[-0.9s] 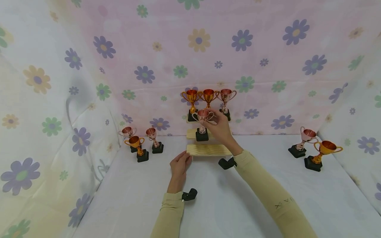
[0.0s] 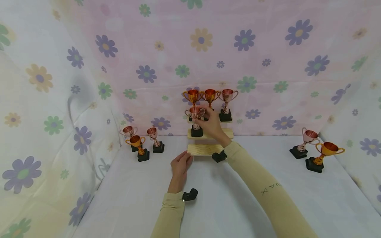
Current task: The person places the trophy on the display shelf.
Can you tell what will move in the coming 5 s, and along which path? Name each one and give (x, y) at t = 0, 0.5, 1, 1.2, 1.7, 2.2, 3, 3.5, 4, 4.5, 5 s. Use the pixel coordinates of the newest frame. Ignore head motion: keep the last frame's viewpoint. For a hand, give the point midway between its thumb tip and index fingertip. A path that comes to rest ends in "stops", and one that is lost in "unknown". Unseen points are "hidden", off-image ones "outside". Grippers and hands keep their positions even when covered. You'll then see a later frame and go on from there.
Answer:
gold trophy with black base: (321, 157) (321, 157) (321, 157) (321, 157) (322, 156) (323, 158) (301, 163) (269, 156) (245, 141) (228, 131) (218, 126)
right hand: (192, 114) (218, 117) (288, 122) (314, 128) (328, 145) (324, 149) (299, 155) (266, 148) (244, 134) (227, 122) (216, 117)

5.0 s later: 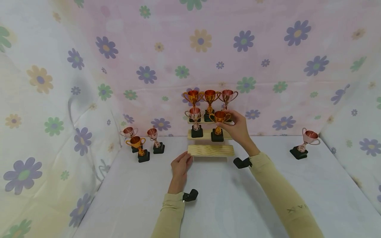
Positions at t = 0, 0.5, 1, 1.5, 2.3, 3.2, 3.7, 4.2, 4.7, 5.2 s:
rose-gold trophy with black base: (305, 145) (305, 145) (305, 145) (305, 145) (305, 145) (304, 144) (289, 143) (262, 137) (240, 126) (230, 124)
right hand: (216, 118) (209, 115) (210, 116) (244, 122) (314, 130) (302, 134) (287, 136) (261, 130) (238, 116) (227, 115)

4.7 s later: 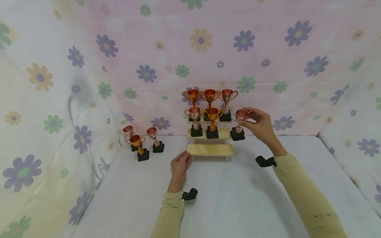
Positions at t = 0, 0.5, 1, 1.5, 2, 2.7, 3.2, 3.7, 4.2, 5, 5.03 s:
rose-gold trophy with black base: (239, 125) (229, 124) stops
gold trophy with black base: (139, 147) (139, 147) (139, 147) (139, 147) (139, 147) (139, 147) (139, 147) (188, 149) (215, 141) (224, 139) (224, 139)
left hand: (185, 152) (184, 151) (184, 152) (182, 152) (143, 155) (132, 139) (131, 139) (184, 139) (212, 132) (222, 130) (222, 130)
right hand: (237, 116) (227, 114) (225, 113) (231, 121) (226, 154) (227, 152) stops

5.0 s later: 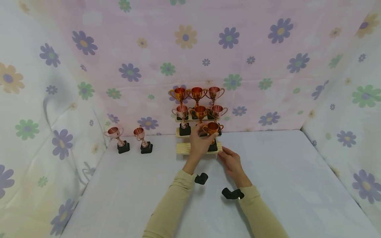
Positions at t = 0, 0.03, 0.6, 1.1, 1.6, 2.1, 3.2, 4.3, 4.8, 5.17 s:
rose-gold trophy with black base: (143, 140) (143, 140) (143, 140) (143, 140) (143, 140) (143, 140) (145, 142) (189, 143) (198, 139) (199, 138)
left hand: (210, 128) (210, 128) (205, 136) (162, 150) (136, 143) (140, 129) (140, 131) (185, 134) (194, 131) (195, 130)

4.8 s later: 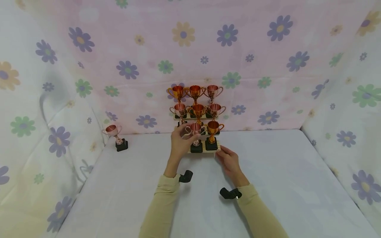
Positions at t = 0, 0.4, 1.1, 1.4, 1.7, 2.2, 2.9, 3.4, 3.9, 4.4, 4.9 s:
rose-gold trophy with black base: (117, 138) (117, 138) (117, 138) (117, 138) (117, 138) (117, 138) (117, 138) (123, 137) (142, 136) (167, 139) (178, 138)
left hand: (192, 129) (193, 129) (163, 141) (140, 143) (119, 142) (105, 132) (109, 127) (115, 125) (135, 127) (159, 128) (174, 129)

